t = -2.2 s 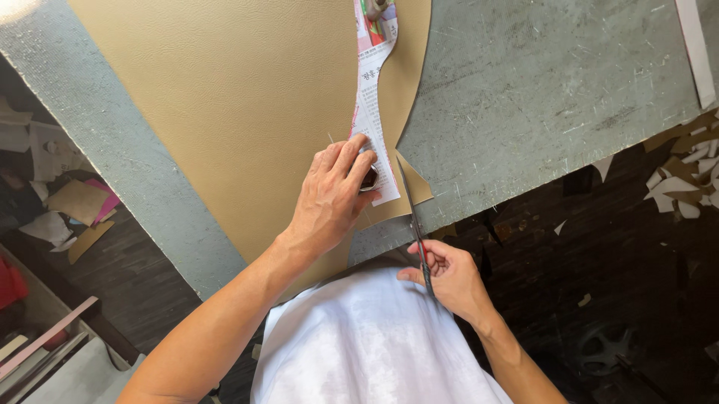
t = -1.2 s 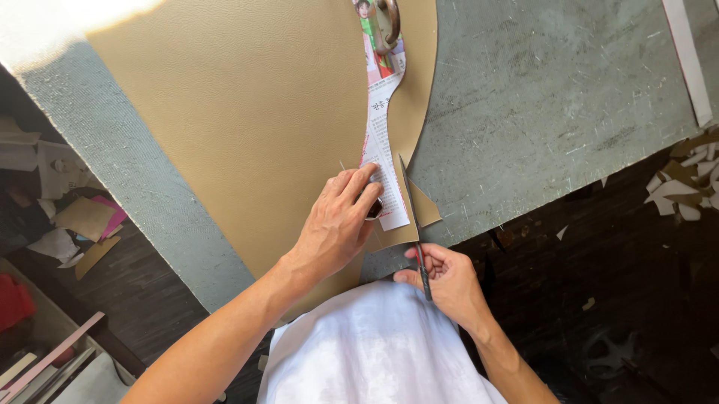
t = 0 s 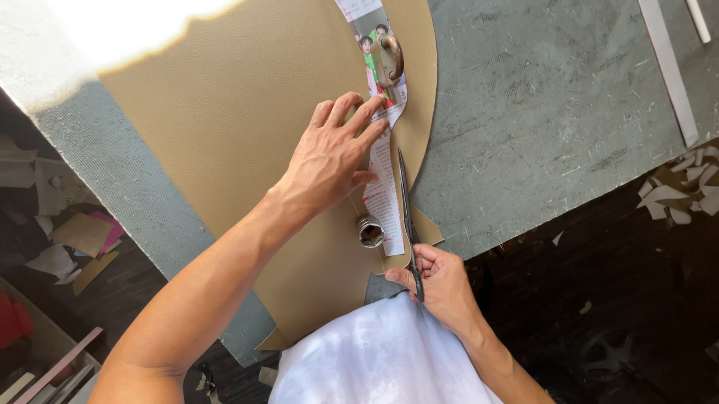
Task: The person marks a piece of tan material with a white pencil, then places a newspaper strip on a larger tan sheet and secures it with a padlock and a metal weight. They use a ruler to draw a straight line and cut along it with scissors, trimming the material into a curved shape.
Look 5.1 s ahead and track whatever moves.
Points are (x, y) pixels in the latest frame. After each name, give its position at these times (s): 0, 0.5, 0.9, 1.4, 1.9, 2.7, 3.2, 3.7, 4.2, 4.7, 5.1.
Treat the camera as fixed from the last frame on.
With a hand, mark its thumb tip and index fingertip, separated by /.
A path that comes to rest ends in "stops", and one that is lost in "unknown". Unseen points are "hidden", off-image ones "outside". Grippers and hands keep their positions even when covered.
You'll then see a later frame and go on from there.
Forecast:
scissors with red and black handles: (410, 233) (402, 226) (395, 221) (385, 215) (379, 208) (378, 191) (392, 185) (407, 172) (416, 155) (418, 141) (413, 138)
left hand: (370, 183)/(383, 123) (367, 181)/(380, 122) (367, 181)/(379, 122) (368, 181)/(379, 118) (369, 180)/(380, 113) (367, 180)/(380, 112) (368, 180)/(382, 112) (364, 172)/(381, 106) (362, 172)/(380, 102) (381, 157)/(379, 96) (393, 95)/(370, 5)
right hand: (387, 275)/(393, 265) (380, 265)/(385, 260) (374, 251)/(376, 253) (364, 241)/(362, 249) (354, 230)/(357, 243) (357, 207)/(352, 219) (375, 200)/(372, 217) (387, 203)/(387, 207) (399, 190)/(402, 190) (405, 180)/(409, 182) (401, 179)/(409, 177)

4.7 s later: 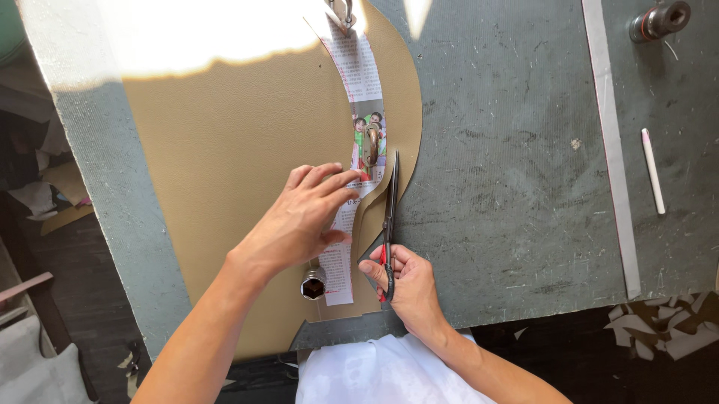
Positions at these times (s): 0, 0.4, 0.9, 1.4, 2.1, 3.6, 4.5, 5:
scissors with red and black handles: (389, 231) (386, 224) (392, 212) (392, 198) (394, 174) (390, 121) (388, 91) (390, 73)
silver padlock with long shackle: (340, 16) (340, 16) (340, 16) (340, 16) (317, 40) (308, 45) stops
left hand: (345, 242)/(357, 191) (368, 196)/(365, 121) (365, 188)/(361, 134) (359, 112)/(309, 45) (344, 60)/(306, 20) (339, 67)/(296, 21) stops
right hand: (363, 265)/(370, 264) (362, 261)/(373, 257) (369, 251)/(380, 244) (373, 240)/(382, 233) (373, 215)/(383, 208) (377, 164)/(390, 158) (381, 131)/(396, 127) (392, 113)/(404, 109)

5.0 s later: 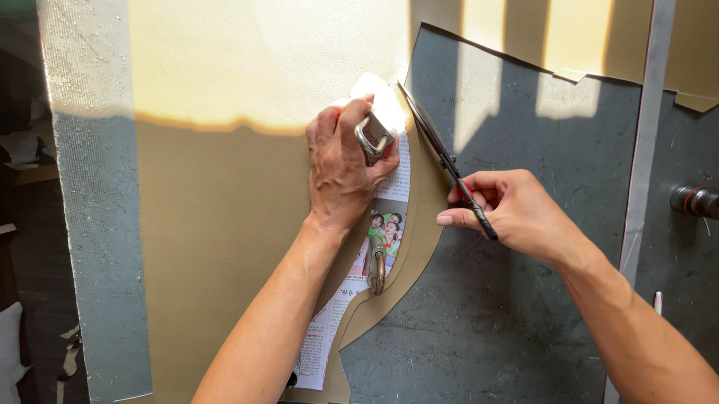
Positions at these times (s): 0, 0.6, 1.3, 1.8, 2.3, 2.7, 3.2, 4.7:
scissors with red and black handles: (451, 167) (460, 142) (451, 116) (448, 108) (498, 287) (524, 314) (506, 319) (377, 259)
silver padlock with long shackle: (374, 137) (372, 133) (371, 135) (372, 132) (388, 108) (413, 72) stops
curved tan leather offcut strip: (425, 230) (425, 230) (425, 230) (425, 230) (463, 213) (506, 224) (534, 218) (531, 357)
left hand: (393, 144)/(367, 99) (395, 140)/(368, 93) (394, 140)/(367, 92) (391, 140)/(364, 95) (393, 128)/(379, 83) (401, 100)/(381, 67) (400, 176)/(380, 128) (350, 277)/(349, 254)
right hand: (440, 218)/(453, 206) (462, 201)/(478, 189) (459, 182)/(476, 159) (457, 174)/(470, 151) (489, 331)/(492, 313) (493, 346)/(501, 330) (473, 346)/(479, 331) (377, 286)/(404, 256)

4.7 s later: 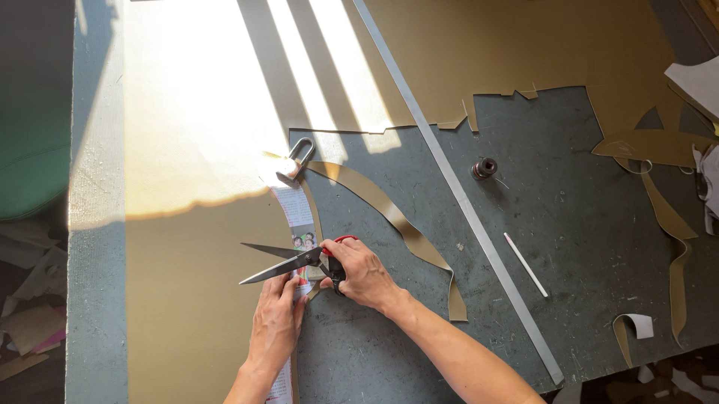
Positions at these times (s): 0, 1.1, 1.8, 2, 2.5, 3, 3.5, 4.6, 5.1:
scissors with red and black handles: (311, 257) (361, 283) (280, 348) (285, 340) outside outside outside outside (306, 398)
chrome socket wrench weight: hidden (258, 344) (278, 366) (290, 353) (322, 320) stops
left hand: (303, 297)/(296, 276) (294, 356)/(271, 284) (282, 376)/(268, 324) (282, 372)/(260, 314) (260, 364)/(254, 342) (267, 381)/(259, 346) (267, 379)/(256, 345) (264, 384)/(256, 348) (263, 385)/(254, 349)
right hand: (322, 286)/(324, 243) (354, 312)/(364, 286) (284, 364)/(293, 335) (289, 358)/(301, 328) outside outside outside outside outside

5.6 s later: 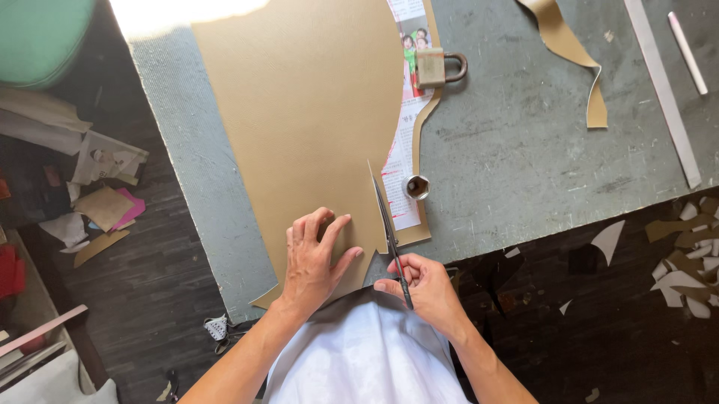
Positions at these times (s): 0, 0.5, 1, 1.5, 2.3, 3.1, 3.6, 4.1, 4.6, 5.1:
scissors with red and black handles: (392, 245) (387, 232) (384, 262) (362, 243) (360, 239) (369, 225) (377, 216) (382, 209) (388, 196) (394, 188)
large tan leather sheet: (298, 101) (298, 101) (314, 81) (317, 70) (323, 59) (327, 55) (331, 54) (332, 53) (329, 51) (325, 50)
left hand: (357, 250)/(346, 216) (362, 266)/(342, 211) (328, 218)/(326, 195) (333, 214)/(327, 197) (335, 212)/(331, 191) (333, 216)/(330, 195) (334, 218)/(331, 197) (335, 219)/(332, 198) (331, 219)/(328, 197) (328, 222)/(325, 200)
right hand: (377, 285)/(391, 275) (371, 274)/(385, 267) (367, 309)/(376, 298) (331, 270)/(340, 270) (329, 257)/(338, 265) (340, 243)/(348, 250) (348, 236)/(356, 243) (354, 229)/(360, 236) (362, 220)/(367, 226) (371, 208)/(376, 218)

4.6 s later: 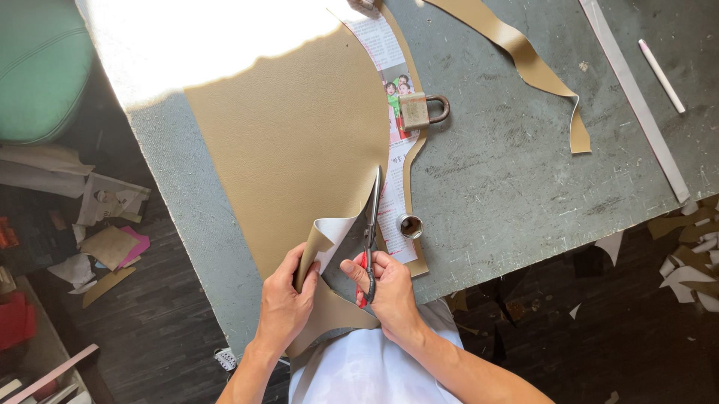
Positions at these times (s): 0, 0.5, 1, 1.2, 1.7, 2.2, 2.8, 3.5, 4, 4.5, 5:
scissors with red and black handles: (370, 238) (374, 230) (377, 220) (379, 215) (387, 206) (393, 200) (403, 192) (408, 177) (410, 166) (408, 154) (408, 145)
large tan leather sheet: (290, 129) (287, 130) (288, 134) (287, 135) (290, 139) (293, 143) (298, 151) (303, 155) (303, 157) stops
left hand: (316, 266)/(311, 243) (313, 268)/(308, 246) (311, 268)/(305, 246) (311, 269)/(305, 246) (315, 270)/(308, 247) (319, 275)/(310, 251) (325, 278)/(314, 253) (330, 281)/(318, 258) stops
right hand: (345, 265)/(352, 268) (353, 254)/(360, 260) (357, 242)/(364, 252) (360, 236)/(366, 248) (368, 229)/(375, 239) (377, 224)/(383, 234) (391, 217)/(393, 226) (398, 204)/(399, 211) (403, 196)/(404, 199) (404, 185)/(406, 189) (407, 178)/(412, 179)

